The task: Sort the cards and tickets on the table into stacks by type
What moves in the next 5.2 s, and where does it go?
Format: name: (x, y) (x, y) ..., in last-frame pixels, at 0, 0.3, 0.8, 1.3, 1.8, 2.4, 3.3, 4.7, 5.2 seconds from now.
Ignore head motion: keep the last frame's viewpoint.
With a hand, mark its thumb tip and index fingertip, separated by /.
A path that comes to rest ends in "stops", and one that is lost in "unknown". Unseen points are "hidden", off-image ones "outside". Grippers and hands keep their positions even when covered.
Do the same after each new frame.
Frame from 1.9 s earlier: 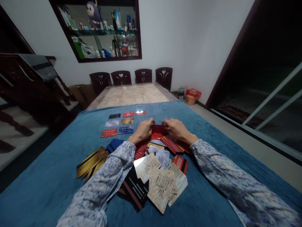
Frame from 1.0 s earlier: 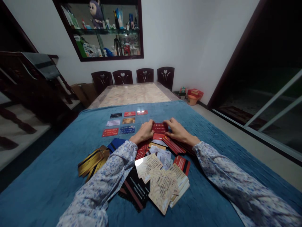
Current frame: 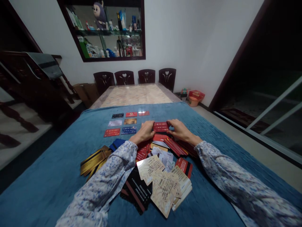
red cards with white text: (161, 127) (157, 125) (150, 119) (145, 115) stops
left hand: (153, 131)/(156, 127) (150, 129)/(151, 126) (143, 125)/(144, 120) (139, 120)/(140, 116) (138, 117)/(140, 115) (139, 117)/(139, 117) (138, 117)/(139, 116) (147, 130)/(153, 129) (156, 140)/(160, 141)
right hand: (168, 131)/(165, 124) (164, 130)/(163, 125) (156, 123)/(156, 121) (151, 119)/(151, 116) (150, 116)/(149, 113) (150, 116)/(149, 114) (150, 116)/(148, 114) (155, 121)/(153, 120) (159, 128)/(156, 128)

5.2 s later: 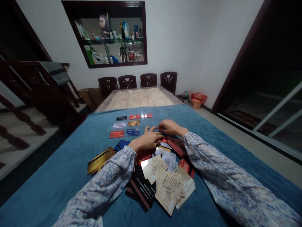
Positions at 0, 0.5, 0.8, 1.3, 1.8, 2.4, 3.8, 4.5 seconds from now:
red cards with gold emblem: (163, 137) (159, 137) (159, 138) (158, 137) (157, 135) (156, 131) (154, 128) (153, 127)
left hand: (159, 141)/(163, 142) (156, 141)/(156, 142) (155, 141)/(154, 142) (154, 139)/(151, 143) (149, 134)/(152, 138) (146, 132)/(152, 131) (145, 131)/(148, 126) (146, 133)/(148, 126)
right hand: (161, 130)/(159, 130) (162, 138)/(161, 138) (160, 142)/(160, 140) (159, 141)/(159, 140) (161, 134)/(158, 136) (162, 130)/(158, 128) (161, 132)/(158, 124) (159, 132)/(157, 123)

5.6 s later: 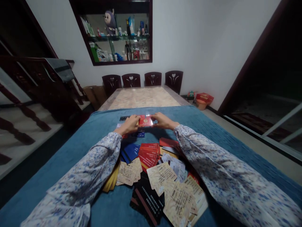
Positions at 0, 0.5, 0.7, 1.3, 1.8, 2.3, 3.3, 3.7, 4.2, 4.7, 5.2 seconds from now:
red cards with gold emblem: (146, 121) (139, 118) stops
blue cards: (132, 151) (132, 151) (132, 151) (132, 151) (132, 151) (132, 151) (132, 151) (132, 151) (132, 151) (132, 151) (126, 154)
left hand: (140, 127)/(141, 122) (135, 124)/(135, 120) (134, 122)/(135, 119) (134, 121)/(135, 119) (133, 122)/(135, 121) (133, 122)/(135, 121) (132, 122)/(134, 119) (130, 127)/(135, 122) (129, 137)/(135, 136) (124, 147)/(130, 147) (122, 153)/(130, 149)

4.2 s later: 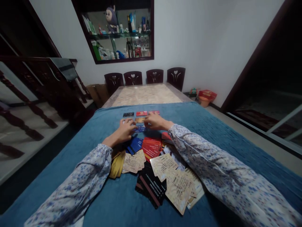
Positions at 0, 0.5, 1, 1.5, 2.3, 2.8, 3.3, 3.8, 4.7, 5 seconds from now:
blue cards: (135, 145) (135, 145) (131, 144) (133, 144) (134, 142) (133, 141) (133, 139) stops
left hand: (133, 132)/(137, 131) (128, 141)/(134, 141) (126, 146)/(133, 142) (131, 150)/(136, 143) (129, 149)/(133, 149) (125, 142)/(131, 143) (126, 141)/(131, 136) (127, 143)/(130, 135) stops
right hand: (147, 126)/(146, 128) (139, 141)/(138, 140) (135, 152)/(135, 144) (137, 153)/(139, 144) (143, 150)/(141, 145) (144, 141)/(138, 138) (143, 138)/(138, 132) stops

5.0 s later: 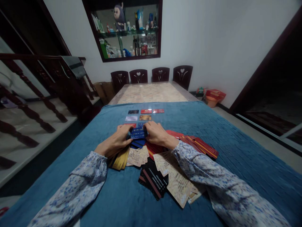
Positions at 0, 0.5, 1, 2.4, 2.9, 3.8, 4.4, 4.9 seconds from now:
blue cards: (138, 133) (137, 132) (138, 131) (144, 125) stops
red cards with yellow stripe: (155, 148) (155, 148) (155, 148) (155, 148) (155, 148) (155, 148) (161, 140) (170, 152)
left hand: (131, 139)/(134, 130) (130, 138)/(133, 129) (130, 137)/(133, 129) (138, 130)/(139, 126) (138, 129)/(138, 127) (142, 129)/(144, 126) (167, 150)/(164, 137) (173, 168)/(177, 158)
right hand: (149, 136)/(144, 130) (147, 136)/(145, 128) (146, 136)/(145, 129) (151, 129)/(151, 126) (151, 130)/(152, 126) (154, 129)/(155, 125) (167, 135)/(168, 136) (170, 153)/(166, 144)

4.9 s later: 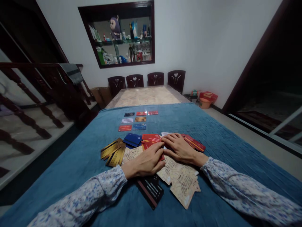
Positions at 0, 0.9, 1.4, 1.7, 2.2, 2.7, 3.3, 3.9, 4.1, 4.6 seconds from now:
red cards with yellow stripe: (151, 140) (159, 141) (156, 140) (154, 138) (153, 138) (154, 137) (154, 136) (153, 134) stops
left hand: (164, 163)/(169, 154) (155, 144)/(161, 142) (146, 142)/(157, 139) (149, 141)/(154, 140) (150, 141)/(150, 144) (151, 141)/(150, 144) (147, 134)/(150, 136) (146, 133)/(152, 130) (145, 133)/(150, 133) (144, 132)/(150, 130)
right hand: (163, 150)/(159, 142) (168, 142)/(166, 141) (159, 138)/(158, 138) (157, 141)/(157, 139) (157, 142)/(158, 140) (160, 140)/(157, 141) (159, 133)/(156, 135) (160, 131)/(156, 129) (160, 134)/(156, 131) (158, 135)/(154, 128)

